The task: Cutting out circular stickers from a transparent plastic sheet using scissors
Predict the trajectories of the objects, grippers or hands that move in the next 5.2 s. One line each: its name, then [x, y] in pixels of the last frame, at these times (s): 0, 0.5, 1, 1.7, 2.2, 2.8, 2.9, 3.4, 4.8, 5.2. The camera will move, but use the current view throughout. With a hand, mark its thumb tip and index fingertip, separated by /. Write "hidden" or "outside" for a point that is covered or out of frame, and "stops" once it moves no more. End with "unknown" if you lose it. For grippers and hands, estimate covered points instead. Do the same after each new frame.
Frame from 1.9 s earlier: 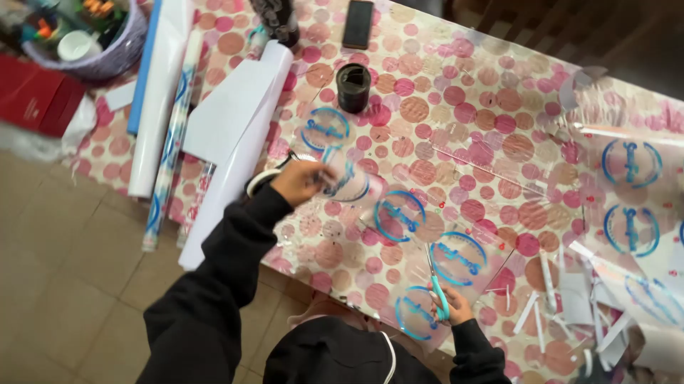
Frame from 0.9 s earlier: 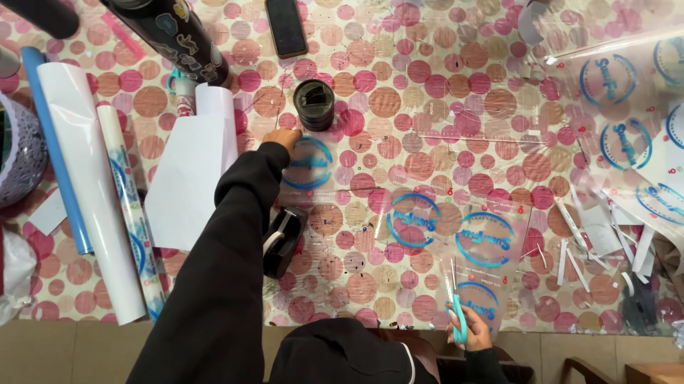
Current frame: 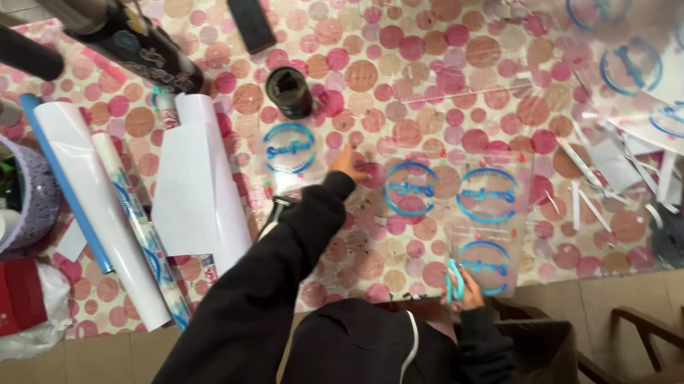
teal-handled scissors: [454, 275] [450, 269] [445, 263] [437, 251] [438, 249] [438, 250] [438, 250] [440, 245] [439, 234] [438, 229]
clear plastic sheet with blue logos: [485, 226] [483, 224] [478, 227] [482, 230] [484, 230] [480, 232] [480, 233] [482, 237] stops
clear square with round blue logo: [410, 189] [412, 192] [403, 193] [406, 193] [407, 196] [404, 195] [404, 195] [405, 198] [404, 204] [401, 207]
left hand: [372, 178]/[356, 145] [404, 211]/[382, 197] [383, 202]/[375, 186] [382, 206]/[383, 189] [381, 208]/[381, 191] [378, 206]/[377, 189] [378, 206]/[377, 190] [380, 212]/[378, 194] [378, 218]/[376, 200] [376, 221]/[374, 204]
right hand: [449, 273]/[448, 269] [447, 271]/[441, 269] [440, 264]/[435, 264] [432, 251]/[428, 251] [433, 250]/[429, 249] [432, 251]/[430, 251] [431, 253]/[430, 251] [434, 246]/[431, 247] [432, 234]/[431, 237] [431, 228]/[432, 230]

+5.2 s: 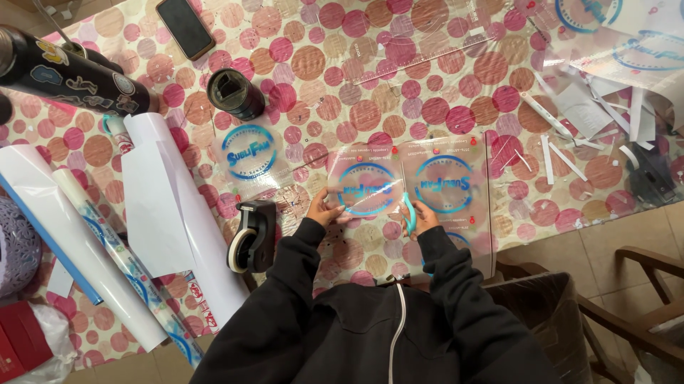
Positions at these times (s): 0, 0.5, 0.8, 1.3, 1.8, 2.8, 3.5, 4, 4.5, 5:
teal-handled scissors: [407, 205] [407, 202] [405, 198] [403, 194] [401, 191] [403, 198] [430, 205] [412, 209] [453, 226] [437, 227]
clear square with round blue logo: [366, 189] [366, 191] [365, 193] [364, 194] [361, 194] [353, 201] [347, 231] [261, 156] [251, 155] [261, 156]
left hand: [345, 207]/[341, 190] [344, 210]/[341, 193] [344, 212]/[341, 194] [342, 212]/[340, 195] [342, 213]/[339, 195] [331, 216]/[323, 198] [321, 236]/[306, 202] [229, 162]/[235, 132] [230, 148]/[238, 143] [250, 150]/[234, 136]
right hand: [400, 204]/[402, 207] [397, 201]/[400, 204] [396, 198]/[400, 200] [393, 196]/[398, 198] [391, 192]/[396, 192] [392, 200]/[400, 198] [400, 215]/[422, 194] [379, 217]/[399, 202] [425, 227]/[443, 221] [412, 228]/[427, 221]

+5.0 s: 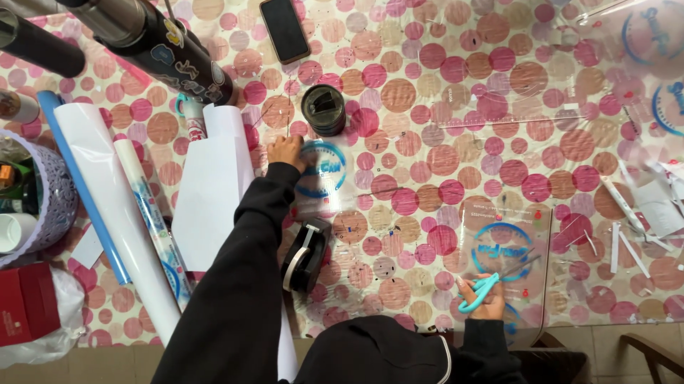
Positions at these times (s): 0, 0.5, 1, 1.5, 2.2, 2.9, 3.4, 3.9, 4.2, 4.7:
teal-handled scissors: [488, 286] [555, 324] [501, 314] [479, 295] [480, 306] [496, 282] [475, 333] [474, 329] stops
clear plastic sheet with blue logos: [502, 272] [502, 272] [485, 259] [423, 231] [428, 235] [441, 230] [442, 218] [447, 224] stops
left hand: [310, 160]/[299, 143] [308, 193]/[307, 171] [441, 321]/[433, 329] [385, 261]/[368, 257] [391, 282]/[371, 268] [454, 289]/[457, 294] [448, 278]/[448, 285] [451, 287]/[452, 294] stops
right hand: [461, 281]/[477, 276] [528, 320]/[565, 329] [480, 300]/[497, 305] [474, 305]/[472, 295] [482, 313]/[471, 310] [495, 285]/[488, 280] [476, 338]/[464, 331] [472, 333]/[463, 325] stops

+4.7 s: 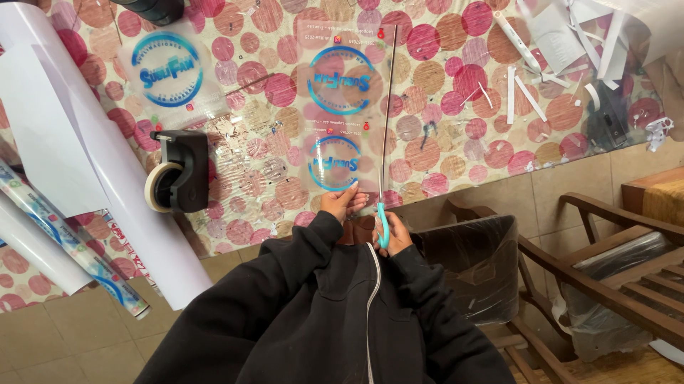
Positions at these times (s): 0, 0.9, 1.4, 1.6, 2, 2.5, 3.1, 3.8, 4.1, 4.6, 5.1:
teal-handled scissors: [382, 214] [382, 210] [381, 208] [380, 206] [381, 205] [381, 201] [385, 192] [385, 185] [386, 184] [387, 170] [393, 160]
clear plastic sheet with blue logos: [339, 117] [341, 120] [342, 124] [343, 126] [342, 129] [342, 135] [346, 141] [345, 148] stops
left hand: [358, 184]/[361, 191] [357, 189]/[361, 195] [356, 193]/[359, 201] [356, 196]/[358, 204] [356, 198]/[358, 206] [356, 205]/[358, 212] [358, 210]/[359, 219] [356, 216]/[360, 222] [356, 218]/[360, 223] stops
right hand: [375, 219]/[372, 216] [374, 215]/[372, 212] [374, 210]/[371, 210] [373, 209]/[371, 208] [374, 207]/[372, 207] [371, 205]/[372, 202] [378, 194]/[378, 195] [378, 187]/[380, 185] [378, 186]/[381, 186] [379, 175]/[382, 175] [385, 162]/[385, 165]

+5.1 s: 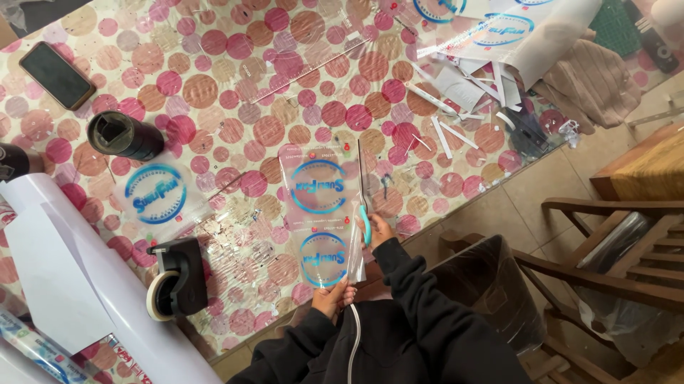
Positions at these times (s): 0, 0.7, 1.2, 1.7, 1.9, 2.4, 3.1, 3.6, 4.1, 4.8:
teal-handled scissors: [364, 214] [365, 203] [367, 202] [369, 198] [372, 189] [373, 185] [381, 193] [417, 175] [373, 139] [366, 153]
clear plastic sheet with blue logos: [321, 218] [323, 220] [325, 221] [328, 222] [330, 223] [330, 222] [328, 213] [314, 214] [314, 207] [303, 220]
thin dark-edged plastic strip: hidden hidden hidden hidden hidden hidden [374, 207] [389, 138] [359, 142] [433, 152]
left hand: [346, 277]/[352, 284] [347, 278]/[353, 285] [349, 282]/[354, 290] [350, 284]/[355, 294] [352, 286]/[357, 296] [352, 286]/[357, 295] [341, 275]/[349, 280] [325, 275]/[327, 286] [369, 199]/[362, 174] [361, 189]/[342, 163]
right hand: [358, 218]/[360, 220] [356, 206]/[361, 208] [358, 203]/[364, 209] [360, 202]/[364, 204] [363, 192]/[368, 196] [365, 191]/[369, 190] [371, 203]/[379, 202] [406, 186]/[420, 184] [378, 151]/[378, 128] [378, 162]/[376, 146]

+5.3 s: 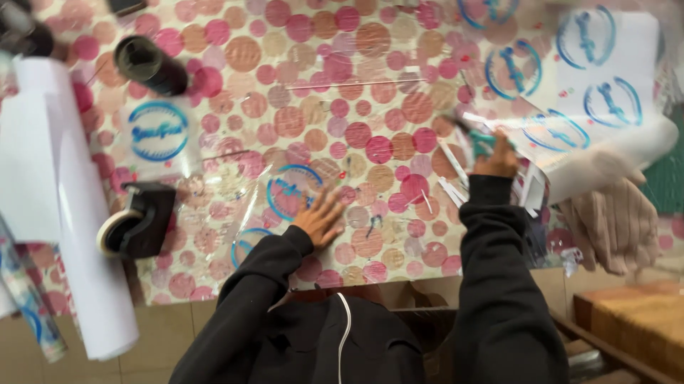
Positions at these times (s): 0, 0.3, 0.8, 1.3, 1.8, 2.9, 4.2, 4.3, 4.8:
teal-handled scissors: [476, 137] [414, 177] [356, 258] [351, 264] [337, 259] [330, 260] [322, 255] [323, 252] [317, 249]
clear plastic sheet with blue logos: [280, 218] [282, 220] [288, 211] [288, 211] [284, 216] [296, 220] [300, 227] [302, 229] [306, 230]
thin dark-edged plastic strip: [515, 149] [485, 157] stops
left hand: [345, 230]/[349, 201] [317, 261]/[321, 236] [284, 280]/[289, 284] [280, 272]/[271, 271] [271, 279]/[266, 274] [281, 284]/[276, 277] [285, 293]/[281, 287] stops
right hand: [484, 150]/[493, 132] [410, 185]/[419, 165] [360, 268]/[358, 256] [354, 271]/[352, 262] [340, 267]/[339, 258] [328, 268]/[329, 258] [318, 262]/[321, 254] [319, 259]/[321, 252] [316, 255]/[320, 251]

